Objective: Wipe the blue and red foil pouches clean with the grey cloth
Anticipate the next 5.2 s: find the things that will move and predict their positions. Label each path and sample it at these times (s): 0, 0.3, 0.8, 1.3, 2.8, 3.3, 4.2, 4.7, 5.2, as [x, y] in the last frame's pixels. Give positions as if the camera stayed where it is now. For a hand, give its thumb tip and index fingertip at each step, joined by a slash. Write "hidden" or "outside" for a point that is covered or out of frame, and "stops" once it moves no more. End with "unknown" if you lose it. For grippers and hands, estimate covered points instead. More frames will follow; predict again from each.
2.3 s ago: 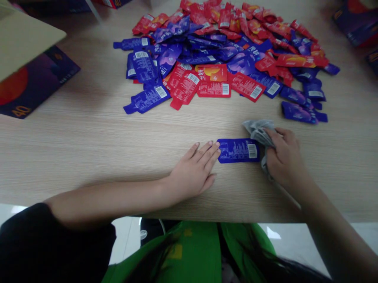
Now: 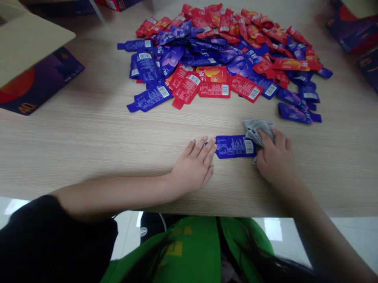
grey cloth: [258, 132] [234, 121] [247, 132] [214, 136] [230, 144] [271, 145] [250, 131] [238, 126] [215, 127]
blue foil pouch: [234, 146] [227, 147] [231, 146] [246, 144] [235, 144] [237, 145] [231, 141] [226, 142] [243, 139]
left hand: [212, 166]/[214, 146] [211, 167]/[214, 146] [212, 166]/[214, 146] [212, 166]/[212, 148] [213, 166]/[213, 148] [229, 156]/[220, 135] [211, 161]/[214, 142] stops
right hand: [261, 146]/[257, 129] [240, 141]/[232, 120] [251, 150]/[249, 130] [226, 156]/[217, 138] [242, 162]/[233, 148] [275, 149]/[273, 132] [257, 141]/[245, 122] [242, 145]/[239, 127] [226, 144]/[219, 127]

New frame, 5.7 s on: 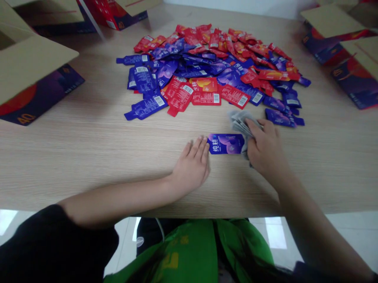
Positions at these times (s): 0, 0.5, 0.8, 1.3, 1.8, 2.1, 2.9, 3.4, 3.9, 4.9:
grey cloth: [242, 126] [241, 133] [241, 124] [236, 126] [205, 122] [233, 124] [221, 80] [275, 108] [253, 81] [266, 99]
blue foil pouch: [226, 144] [225, 144] [224, 143] [223, 143] [211, 142] [222, 142] [207, 81] [207, 84] [202, 73] [214, 91]
left hand: [208, 164]/[208, 145] [208, 164]/[208, 145] [208, 164]/[208, 145] [208, 167]/[208, 146] [209, 164]/[207, 145] [208, 165]/[207, 145] [214, 104]/[212, 91] [227, 108]/[228, 91] [229, 88]/[228, 74] [270, 81]/[271, 75]
right hand: [247, 139]/[240, 121] [244, 148]/[243, 133] [244, 137]/[239, 121] [241, 143]/[238, 129] [218, 137]/[211, 123] [239, 139]/[235, 126] [227, 93]/[224, 80] [276, 119]/[275, 107] [253, 91]/[252, 79] [273, 108]/[268, 98]

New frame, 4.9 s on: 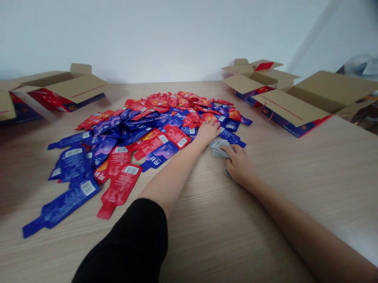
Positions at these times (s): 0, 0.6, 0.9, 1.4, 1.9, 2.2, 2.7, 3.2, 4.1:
grey cloth: [220, 149] [242, 168] [234, 194] [196, 251] [170, 244] [154, 229] [195, 229] [178, 225] [176, 202]
red foil pouch: [209, 119] [212, 166] [194, 231] [173, 269] [171, 261] [162, 266] [180, 261] [170, 263] [166, 241]
left hand: [219, 130]/[219, 124] [199, 177]/[210, 177] [165, 258]/[190, 255] outside outside/[156, 255] outside/[158, 256] outside/[157, 254] outside/[157, 254] [152, 281]/[152, 237]
right hand: [229, 158]/[221, 147] [251, 178]/[244, 165] [245, 207]/[234, 190] [183, 250]/[182, 215] [167, 264]/[160, 228] [162, 269]/[156, 233] [205, 253]/[192, 220] [186, 261]/[182, 225] [184, 226]/[180, 200]

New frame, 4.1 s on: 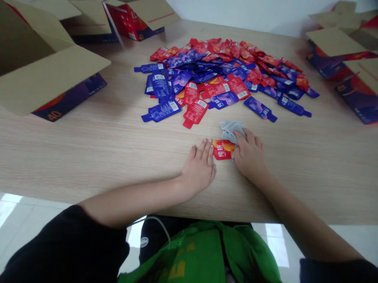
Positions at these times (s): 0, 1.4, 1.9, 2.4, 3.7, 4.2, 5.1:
grey cloth: [232, 132] [210, 129] [249, 129] [235, 131] [265, 132] [258, 137] [212, 132]
red foil pouch: [224, 149] [244, 145] [230, 145] [227, 146] [232, 150] [236, 152] [247, 148]
left hand: [214, 164]/[212, 146] [214, 161]/[212, 144] [214, 160]/[213, 142] [212, 161]/[212, 142] [219, 144]/[220, 145] [227, 169]/[225, 152] [223, 169]/[217, 150]
right hand: [236, 146]/[234, 133] [218, 144]/[213, 130] [254, 138]/[245, 122] [241, 145]/[236, 132] [266, 138]/[263, 127] [258, 139]/[254, 133] [224, 146]/[217, 132]

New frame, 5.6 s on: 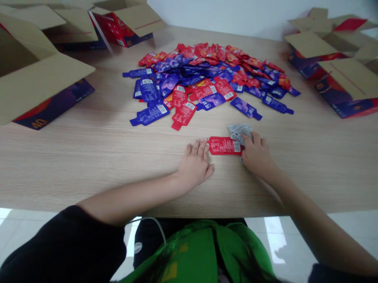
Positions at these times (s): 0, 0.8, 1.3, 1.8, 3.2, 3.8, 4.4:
grey cloth: [240, 134] [236, 133] [206, 136] [234, 143] [216, 92] [216, 91] [234, 88]
red foil pouch: [224, 145] [224, 146] [216, 148] [215, 140] [210, 96] stops
left hand: [213, 165]/[208, 145] [213, 165]/[208, 145] [213, 165]/[205, 148] [216, 163]/[216, 144] [199, 70]/[196, 64] [201, 70]/[197, 64] [198, 112]/[205, 110]
right hand: [245, 148]/[241, 135] [243, 146]/[238, 134] [217, 149]/[209, 137] [243, 154]/[235, 141] [218, 101]/[216, 92] [218, 100]/[216, 92] [241, 96]/[235, 86]

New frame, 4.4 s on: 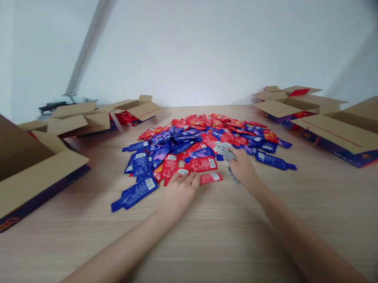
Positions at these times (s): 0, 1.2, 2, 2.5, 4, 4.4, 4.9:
grey cloth: [225, 152] [198, 214] [224, 220] [204, 218] [208, 214] [233, 216] [197, 227]
red foil pouch: [209, 178] [242, 234] [226, 255] [218, 256] [219, 252] [230, 253] [251, 248]
left hand: [191, 184]/[199, 179] outside/[206, 241] outside/[212, 245] outside/[211, 247] outside/[211, 249] outside/[213, 246] outside/[210, 251]
right hand: [233, 159]/[225, 149] [209, 242]/[200, 216] [244, 245]/[229, 221] [216, 250]/[207, 221] [224, 242]/[209, 215] [250, 246]/[238, 218] [219, 251]/[205, 225]

